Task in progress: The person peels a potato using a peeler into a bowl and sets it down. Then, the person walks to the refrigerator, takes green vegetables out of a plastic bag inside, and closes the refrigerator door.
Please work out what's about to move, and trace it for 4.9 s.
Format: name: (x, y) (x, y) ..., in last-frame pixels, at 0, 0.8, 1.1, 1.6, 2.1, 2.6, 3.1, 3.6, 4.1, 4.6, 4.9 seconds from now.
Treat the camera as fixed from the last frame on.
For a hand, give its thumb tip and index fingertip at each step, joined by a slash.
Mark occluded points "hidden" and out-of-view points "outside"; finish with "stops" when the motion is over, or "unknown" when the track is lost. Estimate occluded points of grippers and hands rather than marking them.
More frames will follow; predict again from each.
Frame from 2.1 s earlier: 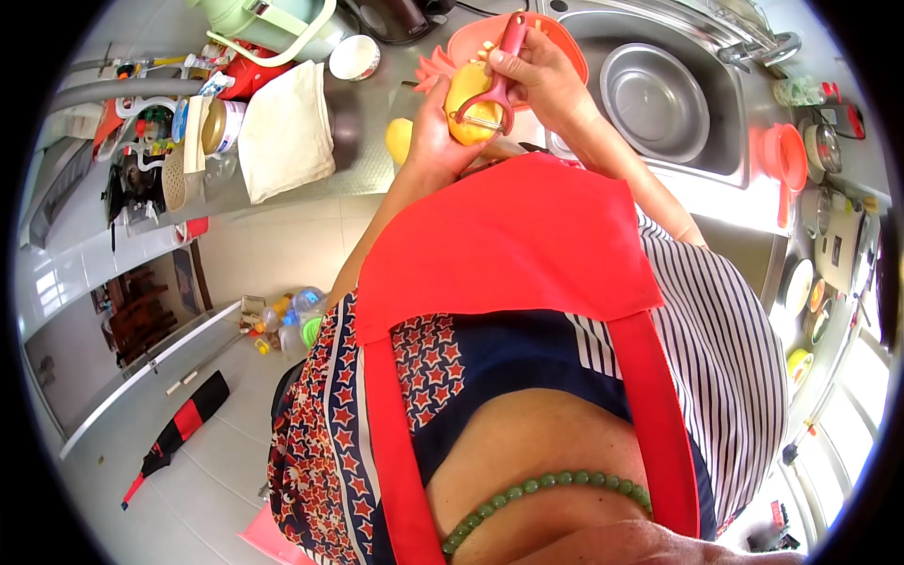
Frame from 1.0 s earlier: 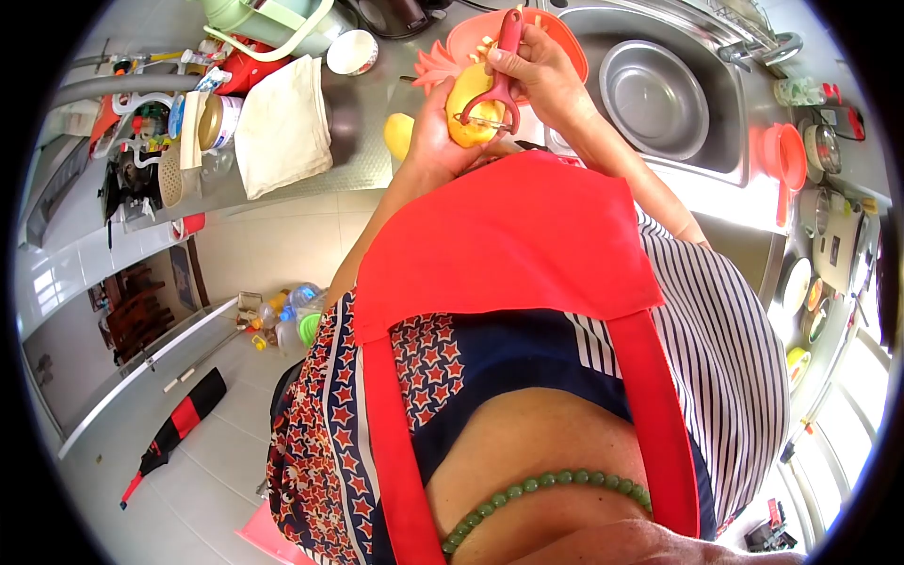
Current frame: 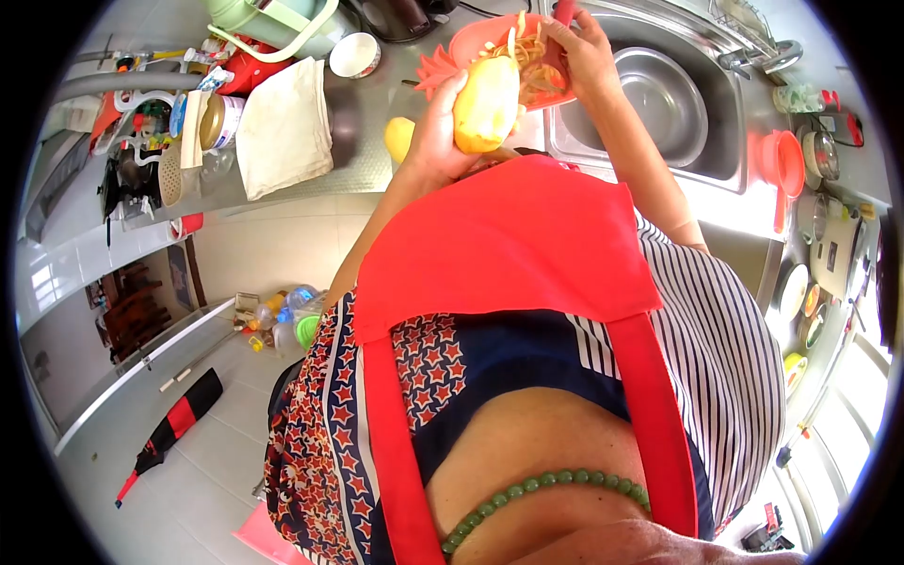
large yellow potato: (486, 105) (477, 92) (478, 87) (487, 82) (496, 83) (491, 84) (489, 86) (486, 86) (484, 98) (477, 72) (470, 84)
red vegetable peeler: (552, 42) (522, 88) (556, 42) (544, 37) (556, 22) (523, 43) (549, 31) (566, 27) (549, 38) (522, 62) (502, 66)
left hand: (458, 73)/(499, 78) (448, 63)/(473, 59) (488, 85)/(484, 63) (511, 100)/(494, 64) (514, 113)/(506, 67) (507, 103)/(484, 68) (505, 105)/(489, 76) (506, 107)/(494, 74) (501, 111)/(494, 75) (450, 58)/(472, 46) (456, 62)/(481, 60)
right hand: (542, 18)/(539, 13) (496, 68)/(494, 63) (540, 29)/(553, 22) (549, 8)/(547, 4) (561, 1)/outside (521, 19)/(522, 19) (553, 8)/(548, 7) (579, 7)/(576, 10) (557, 19)/(558, 21) (508, 70)/(505, 50) (495, 82)/(490, 63)

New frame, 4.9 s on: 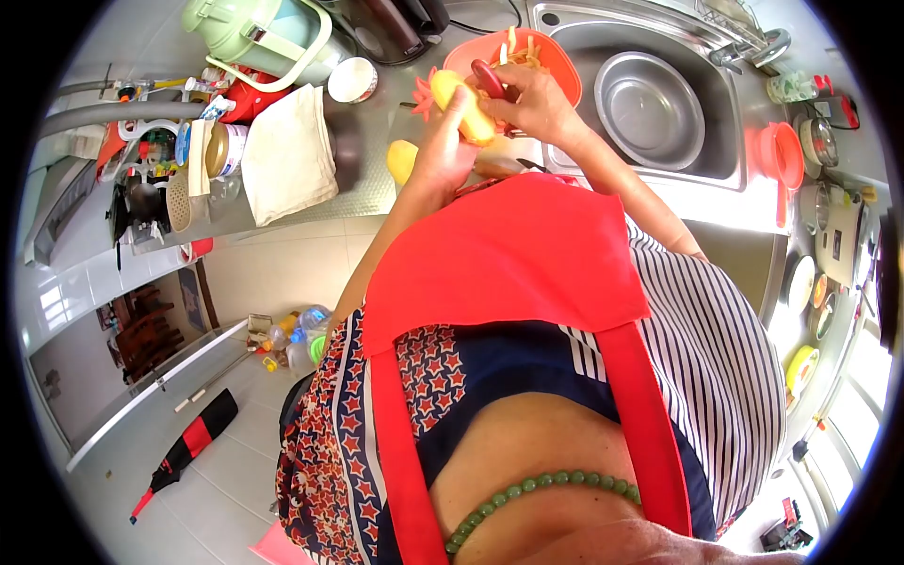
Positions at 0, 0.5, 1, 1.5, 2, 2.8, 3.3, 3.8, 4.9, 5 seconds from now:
large yellow potato: (463, 107) (477, 109) (478, 106) (466, 55) (505, 68) (502, 100) (496, 104) (500, 109) (480, 99) (480, 98)
red vegetable peeler: (493, 88) (527, 56) (542, 52) (523, 94) (553, 67) (545, 75) (563, 45) (547, 47) (521, 72) (518, 72)
left hand: (448, 87)/(473, 82) (500, 130)/(487, 88) (499, 132)/(488, 87) (440, 41)/(447, 30) (493, 70)/(492, 49) (518, 113)/(506, 74) (514, 109)/(499, 78) (517, 115)/(505, 82) (451, 80)/(473, 71) (449, 78)/(474, 69)
right hand: (488, 105)/(481, 85) (538, 27)/(531, 28) (548, 28)/(550, 29) (511, 67)/(494, 63) (536, 49)/(531, 37) (514, 74)/(529, 61) (565, 23)/(566, 25) (549, 32)/(551, 32) (507, 72)/(500, 59) (504, 77)/(498, 64)

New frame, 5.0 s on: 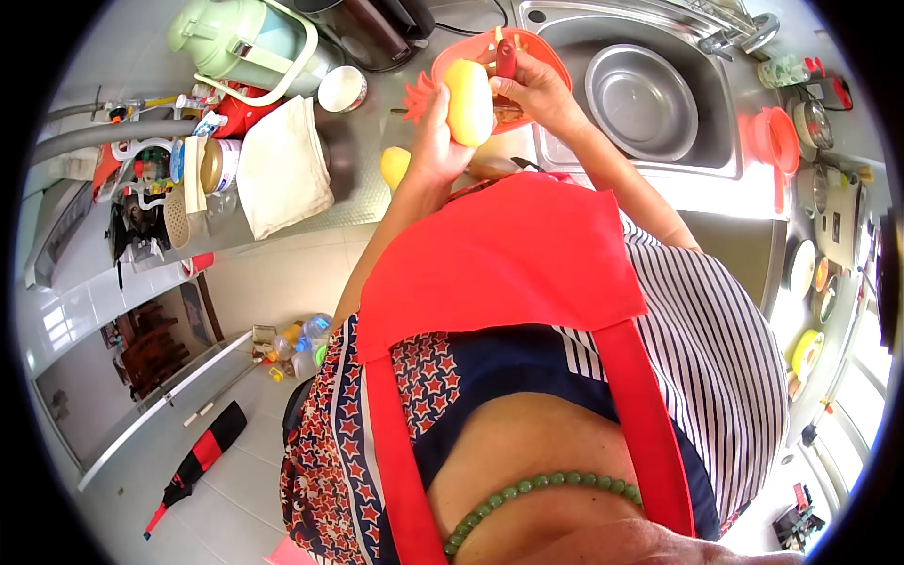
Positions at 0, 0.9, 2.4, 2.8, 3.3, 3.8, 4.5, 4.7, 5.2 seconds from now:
large yellow potato: (469, 102) (484, 112) (486, 115) (485, 123) (480, 122) (480, 126) (479, 123) (482, 126) (475, 113)
red vegetable peeler: (506, 73) (507, 73) (538, 56) (524, 61) (538, 54) (522, 57) (506, 69) (526, 56) (519, 51)
left hand: (437, 84)/(462, 73) (507, 135)/(489, 92) (501, 142)/(491, 93) (499, 132)/(493, 96) (486, 136)/(490, 96) (485, 136)/(492, 100) (476, 123)/(481, 92) (477, 131)/(490, 97) (445, 98)/(476, 90)
right hand: (492, 79)/(485, 66) (502, 41)/(498, 47) (542, 32)/(538, 38) (532, 33)/(521, 35) (548, 30)/(544, 35) (522, 36)/(519, 39) (510, 38)/(504, 43) (533, 32)/(530, 33) (518, 45)/(516, 40)

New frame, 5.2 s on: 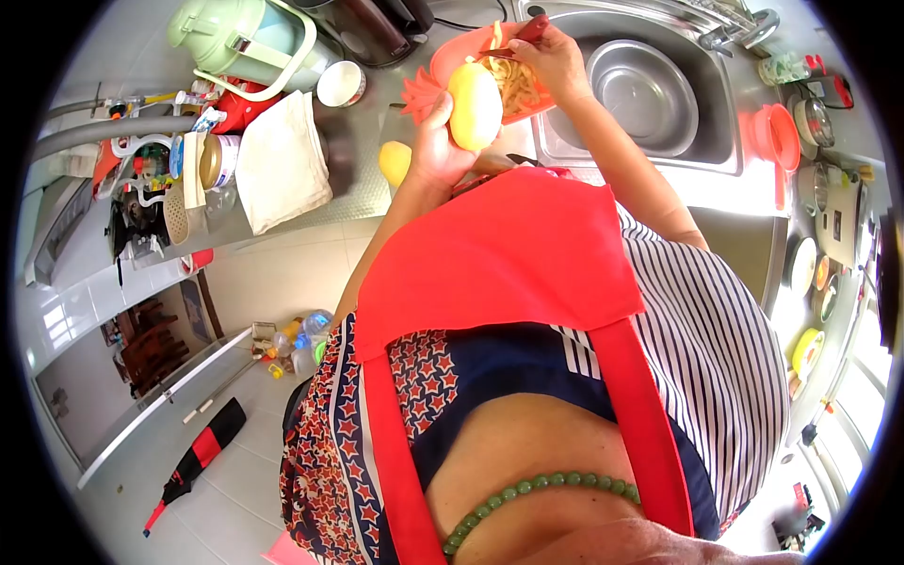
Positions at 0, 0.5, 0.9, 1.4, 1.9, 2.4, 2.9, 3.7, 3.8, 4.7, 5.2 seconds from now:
large yellow potato: (473, 106) (476, 113) (468, 111) (468, 114) (464, 116) (466, 117) (448, 117) (357, 150) (360, 160) (433, 134) (426, 136)
red vegetable peeler: (517, 44) (518, 48) (526, 46) (532, 41) (523, 45) (522, 45) (520, 73) (498, 81) (494, 93) (558, 82) (497, 136)
pink pineapple-shaped bowl: (500, 73) (500, 73) (500, 73) (500, 73) (500, 73) (500, 73) (491, 74) (481, 78) (482, 76) (482, 53) (482, 53)
left hand: (442, 91)/(474, 83) (447, 90)/(476, 90) (447, 91)/(477, 93) (450, 92)/(477, 97) (452, 96)/(480, 105) (452, 101)/(482, 106) (436, 102)/(460, 102) (344, 141)/(362, 134) (358, 150)/(366, 144) (440, 126)/(433, 123) (449, 146)/(422, 144)
right hand: (516, 38)/(514, 33) (528, 23)/(521, 25) (537, 20)/(527, 24) (545, 16)/(538, 19) (536, 23)/(526, 25) (526, 22)/(519, 23) (498, 56)/(497, 57) (490, 69)/(497, 68) (489, 90)/(497, 85) (560, 56)/(562, 64) (500, 119)/(502, 116)

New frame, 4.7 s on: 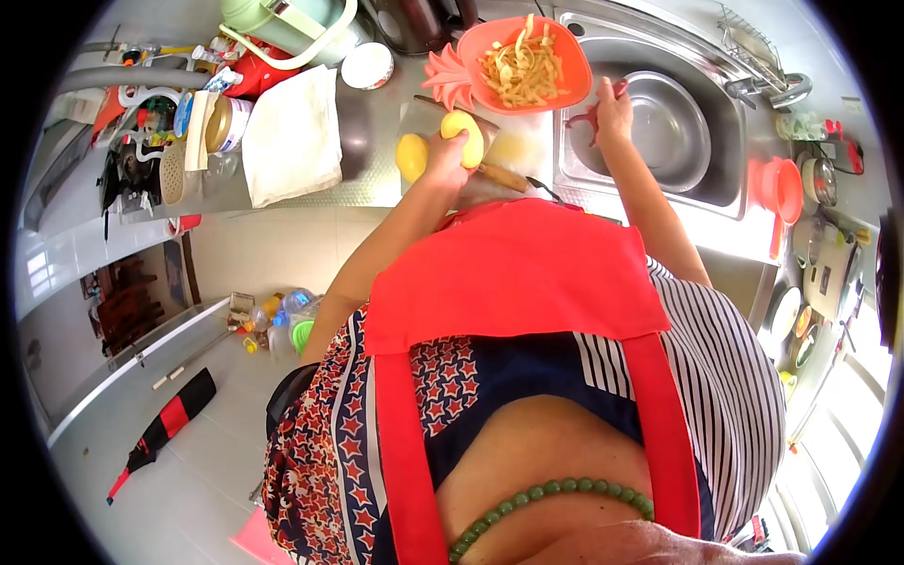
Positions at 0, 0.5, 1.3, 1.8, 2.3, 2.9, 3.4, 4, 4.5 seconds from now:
large yellow potato: (463, 137) (461, 141) (338, 232) hidden hidden hidden hidden hidden hidden
red vegetable peeler: (596, 110) (528, 152) (368, 252) hidden hidden hidden hidden hidden hidden
left hand: (467, 129)/(459, 124) (478, 153)/(447, 144) (261, 300)/(265, 287) (202, 293)/(204, 284) (167, 286)/(170, 279) (134, 299)/(136, 294) (121, 288)/(122, 285) (109, 295)/(109, 293) (105, 295)/(105, 293)
right hand: (599, 83)/(598, 90) (527, 133)/(529, 129) (283, 258)/(281, 253) (194, 269)/(194, 263) (156, 276)/(159, 273) (134, 288)/(135, 285) (114, 279)/(115, 278) (105, 290)/(106, 291) (99, 292)/(100, 291)

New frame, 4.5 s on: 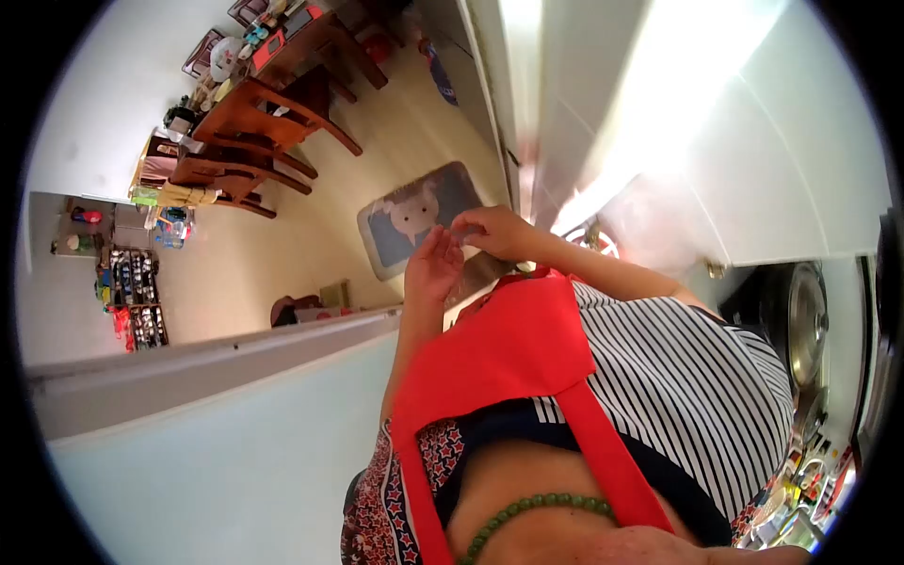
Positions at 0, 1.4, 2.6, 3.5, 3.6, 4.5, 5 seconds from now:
silver refrigerator door: hidden outside outside (438, 5) outside stops
left hand: (430, 232)/(437, 227) outside outside (290, 45)/(301, 44) (290, 32)/(301, 31) outside outside
right hand: (467, 239)/(458, 227) outside (346, 4)/(344, 3) (311, 86)/(323, 64) (303, 54)/(316, 39) outside outside

